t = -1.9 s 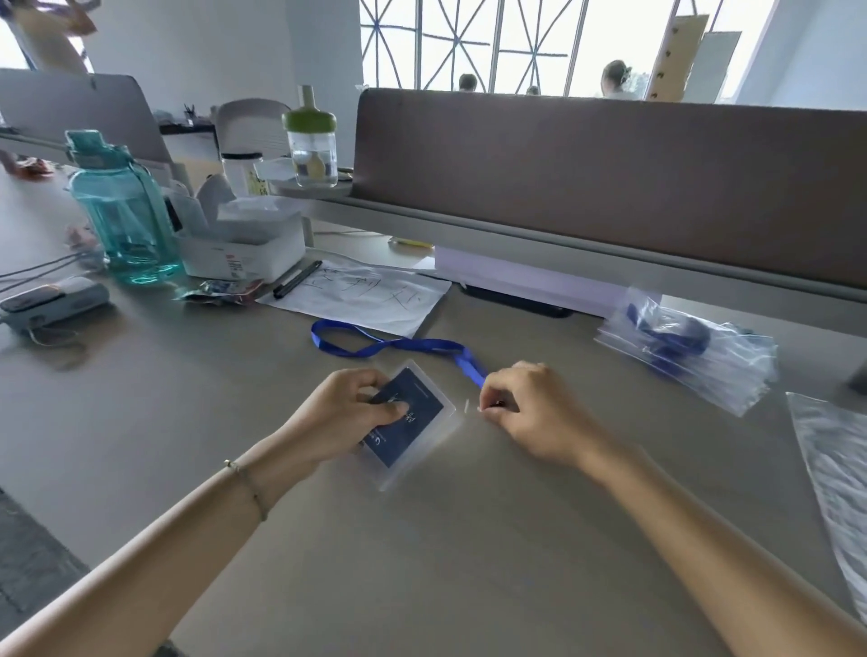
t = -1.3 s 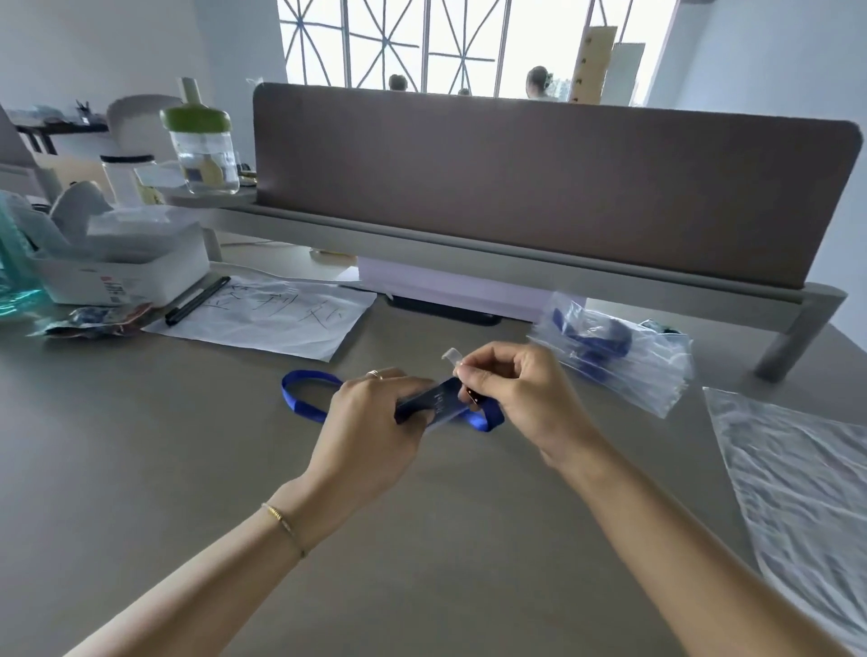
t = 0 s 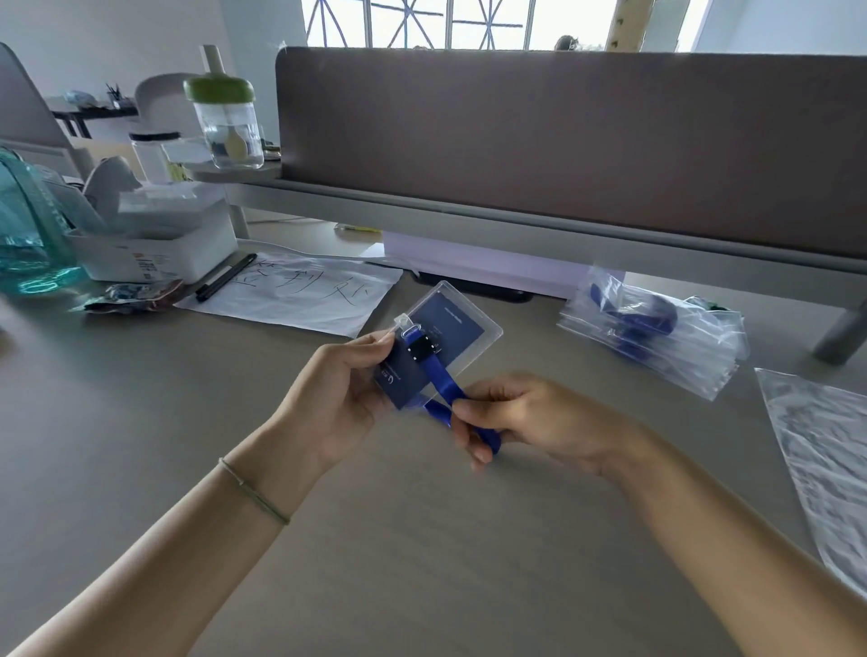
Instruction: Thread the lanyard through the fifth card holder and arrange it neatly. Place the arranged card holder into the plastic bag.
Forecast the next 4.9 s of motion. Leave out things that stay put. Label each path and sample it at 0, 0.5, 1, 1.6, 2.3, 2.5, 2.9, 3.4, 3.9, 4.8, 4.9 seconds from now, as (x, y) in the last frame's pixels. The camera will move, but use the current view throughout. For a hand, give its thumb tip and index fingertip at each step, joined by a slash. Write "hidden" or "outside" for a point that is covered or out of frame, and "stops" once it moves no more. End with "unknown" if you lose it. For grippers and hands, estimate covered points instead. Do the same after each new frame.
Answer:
clear card holder with navy card: (433, 344) (468, 510) (452, 405) (398, 330) (436, 438) (448, 528) (441, 444) (428, 367) (450, 358) (682, 402) (771, 433)
blue lanyard: (450, 390) (462, 506) (448, 416) (427, 360) (433, 433) (448, 505) (452, 428) (429, 350) (446, 344) (680, 388) (768, 415)
left hand: (399, 347)/(423, 338) (460, 458)/(469, 468) (421, 379)/(434, 392) (357, 319)/(375, 324) (422, 397)/(430, 410) (452, 458)/(455, 477) (427, 396)/(434, 419) (400, 346)/(417, 354) (419, 357)/(437, 365) (573, 415)/(604, 411) (633, 443)/(672, 441)
right hand: (453, 407)/(465, 441) (465, 423)/(508, 446) (461, 352)/(498, 390) (441, 381)/(471, 423) (469, 420)/(500, 449) (464, 405)/(515, 433) (461, 352)/(502, 394) (453, 368)/(473, 414) (471, 355)/(475, 394) (741, 387)/(744, 442) (843, 419)/(836, 483)

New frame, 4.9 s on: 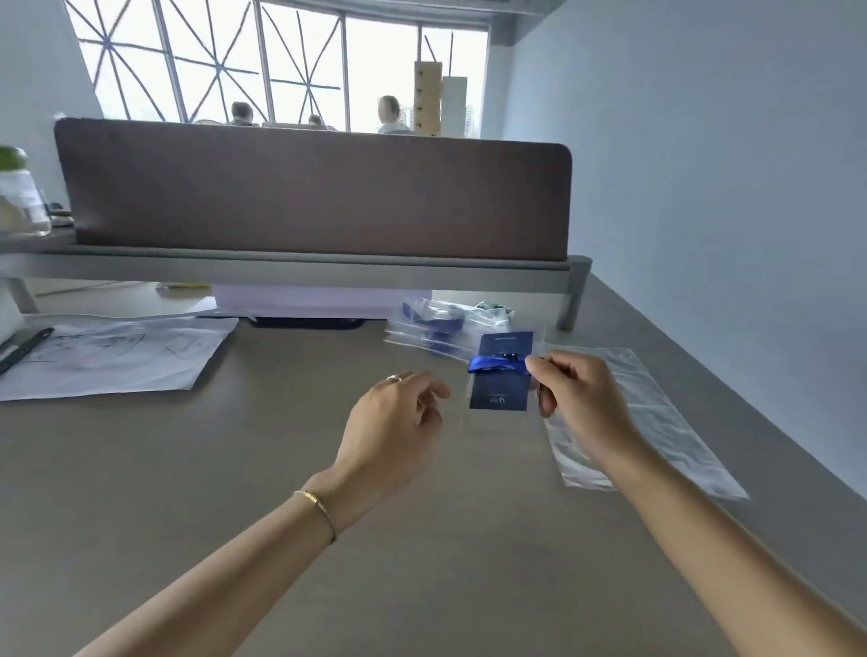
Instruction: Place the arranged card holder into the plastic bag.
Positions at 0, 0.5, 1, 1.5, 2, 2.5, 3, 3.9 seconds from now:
clear card holder with navy card: (501, 375) (720, 455) (746, 524) (692, 464) (650, 454) (646, 454) (637, 422) (525, 645)
blue lanyard: (497, 364) (717, 443) (729, 503) (687, 460) (651, 456) (646, 454) (639, 421) (551, 655)
clear zip plastic bag: (643, 420) (643, 420) (631, 413) (628, 411) (630, 414) (638, 420) (654, 388) (551, 484)
left hand: (426, 406)/(449, 397) (632, 481)/(623, 459) (619, 458)/(614, 463) (631, 446)/(629, 452) (627, 453)/(629, 456) (569, 453)/(558, 435) (546, 323)/(561, 322) (413, 215)/(440, 206)
right hand: (530, 356)/(536, 395) (766, 451)/(765, 481) (767, 493)/(767, 504) (719, 454)/(716, 482) (696, 469)/(698, 490) (732, 470)/(715, 451) (753, 353)/(731, 347) (805, 279)/(755, 270)

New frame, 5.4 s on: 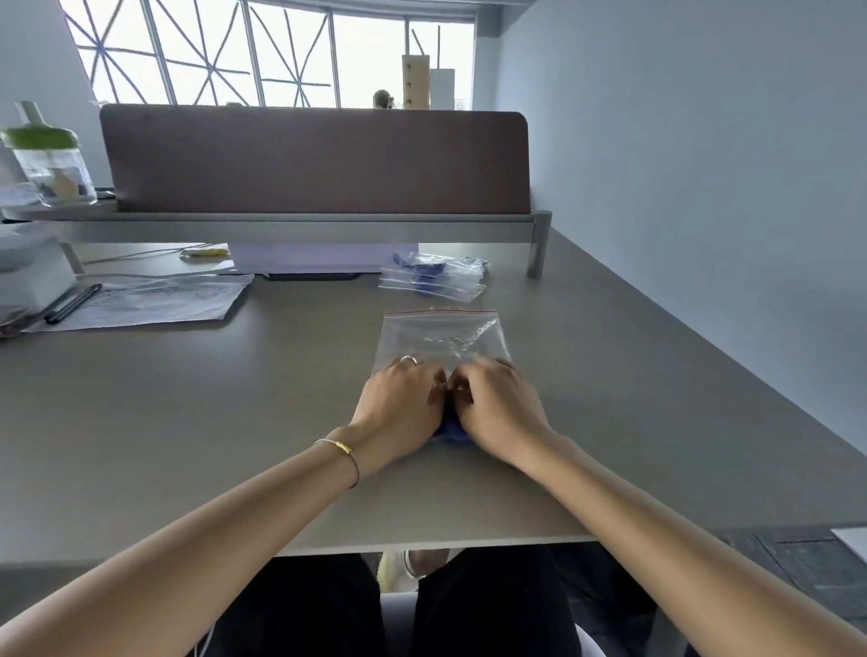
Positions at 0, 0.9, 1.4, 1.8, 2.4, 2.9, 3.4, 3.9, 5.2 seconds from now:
clear card holder with navy card: (448, 425) (444, 417) (442, 423) (441, 430) (445, 445) (450, 425) stops
clear zip plastic bag: (443, 355) (440, 371) (441, 381) (440, 389) (441, 396) (441, 376) (445, 375) (444, 371) (440, 366)
left hand: (430, 386)/(434, 391) (416, 356)/(427, 357) (416, 340)/(428, 339) (420, 331)/(411, 324) (390, 313)/(392, 312) (395, 297)/(392, 281) (405, 308)/(397, 294) (405, 297)/(407, 292) (392, 295)/(396, 293)
right hand: (464, 392)/(457, 393) (459, 373)/(452, 373) (454, 345)/(451, 332) (450, 340)/(452, 323) (435, 325)/(434, 301) (409, 299)/(403, 300) (415, 309)/(407, 307) (417, 301)/(409, 301) (430, 297)/(422, 297)

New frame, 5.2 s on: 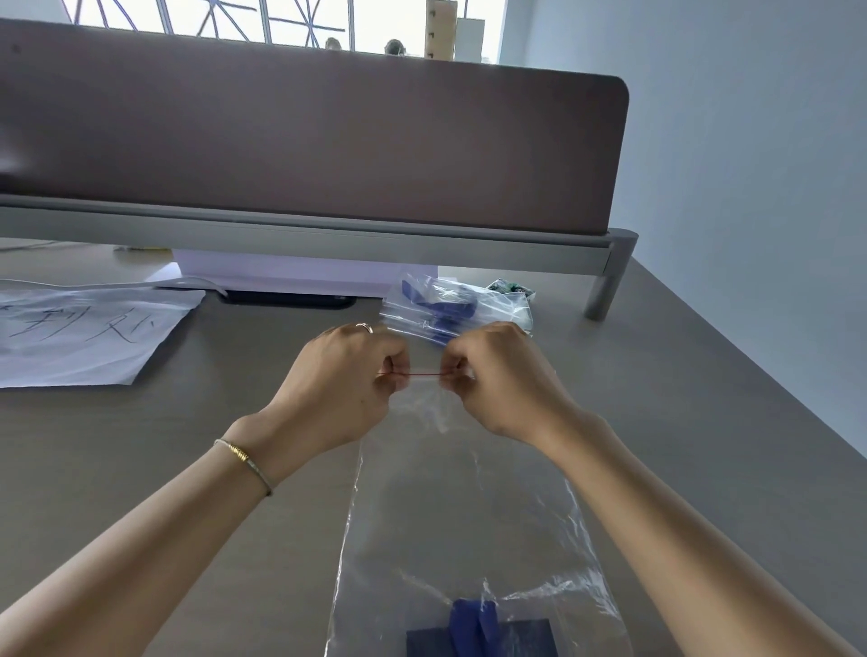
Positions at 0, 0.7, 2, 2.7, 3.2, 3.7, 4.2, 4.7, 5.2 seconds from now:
clear card holder with navy card: (481, 641) (479, 638) (485, 636) (477, 634) (469, 630) (465, 636) (461, 646) outside (453, 655)
blue lanyard: (475, 629) (470, 629) (466, 628) (464, 626) (462, 624) (464, 630) (481, 647) outside (490, 645)
clear zip plastic bag: (467, 515) (457, 520) (438, 515) (427, 512) (424, 514) (435, 523) (455, 581) (423, 578) (436, 614)
left hand: (395, 376)/(402, 375) (389, 382)/(405, 382) (380, 366)/(403, 362) (371, 358)/(386, 359) (371, 356)/(380, 357) (382, 331)/(403, 317) (411, 446)/(434, 448) (401, 608)/(419, 614) outside/(392, 619)
right hand: (457, 379)/(443, 380) (431, 382)/(425, 382) (446, 368)/(448, 369) (464, 357)/(467, 359) (464, 358)/(488, 364) (495, 337)/(484, 328) (464, 438)/(457, 439) outside/(461, 622) (497, 627)/(482, 586)

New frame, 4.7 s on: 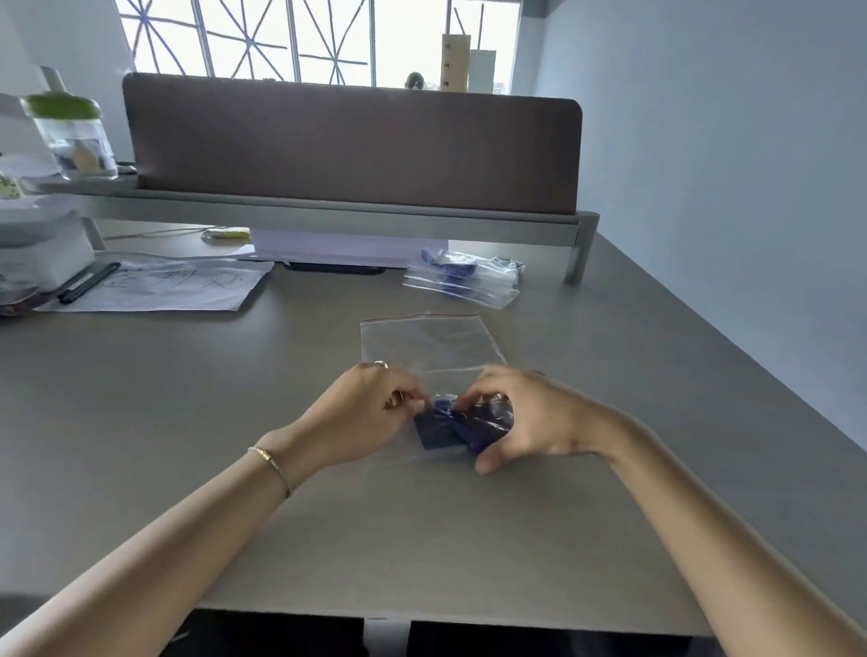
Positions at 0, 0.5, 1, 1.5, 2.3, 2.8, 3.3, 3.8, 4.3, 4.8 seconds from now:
clear card holder with navy card: (454, 425) (448, 394) (462, 405) (461, 409) (457, 404) (462, 391) (456, 323) (467, 250) (465, 269) (469, 281)
blue lanyard: (463, 424) (467, 390) (471, 403) (466, 409) (467, 406) (474, 397) (467, 327) (474, 251) (472, 272) (474, 283)
clear zip plastic bag: (433, 382) (439, 374) (459, 393) (460, 382) (460, 403) (468, 389) (465, 323) (464, 248) (467, 267) (470, 277)
pile of bagged card holders: (459, 278) (459, 278) (459, 278) (459, 278) (459, 278) (459, 278) (459, 278) (459, 278) (459, 278) (465, 306)
left hand: (421, 400)/(431, 405) (413, 369)/(416, 386) (384, 391)/(404, 374) (442, 434)/(437, 387) (393, 379)/(388, 344) (415, 353)/(402, 355) (420, 289)/(402, 272) (420, 241)/(411, 228) (435, 236)/(435, 257) (463, 244)/(448, 268)
right hand: (474, 469)/(456, 411) (472, 385)/(466, 381) (507, 390)/(496, 376) (490, 443)/(466, 397) (513, 407)/(509, 378) (514, 415)/(509, 377) (503, 343)/(504, 324) (511, 264)/(510, 265) (507, 288)/(510, 286) (517, 302)/(521, 305)

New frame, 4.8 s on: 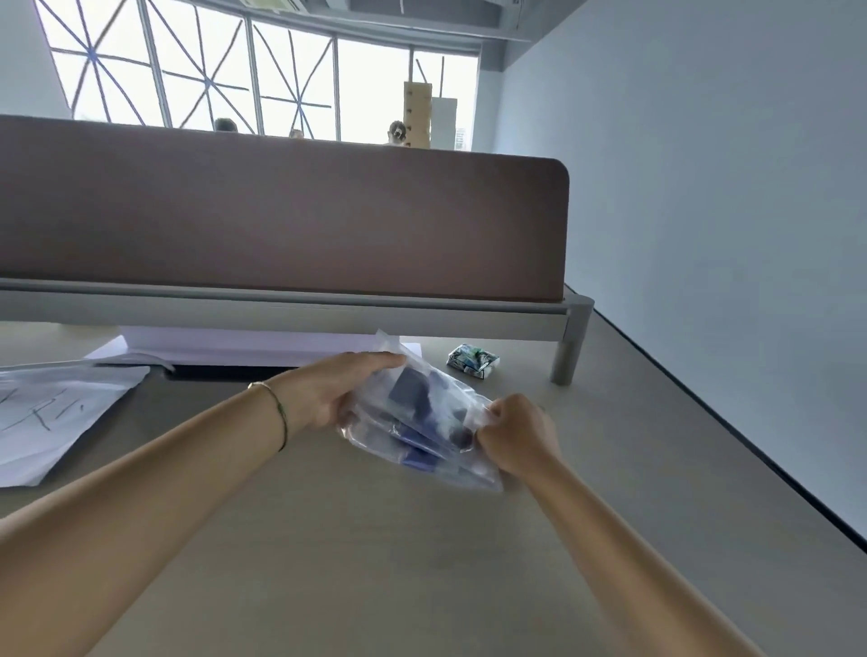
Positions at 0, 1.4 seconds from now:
clear card holder with navy card: (425, 404) outside
blue lanyard: (432, 408) outside
clear zip plastic bag: (427, 398) outside
pile of bagged card holders: (419, 448) outside
left hand: (414, 356)/(396, 380) outside
right hand: (494, 432)/(500, 441) (31, 375)/(44, 336)

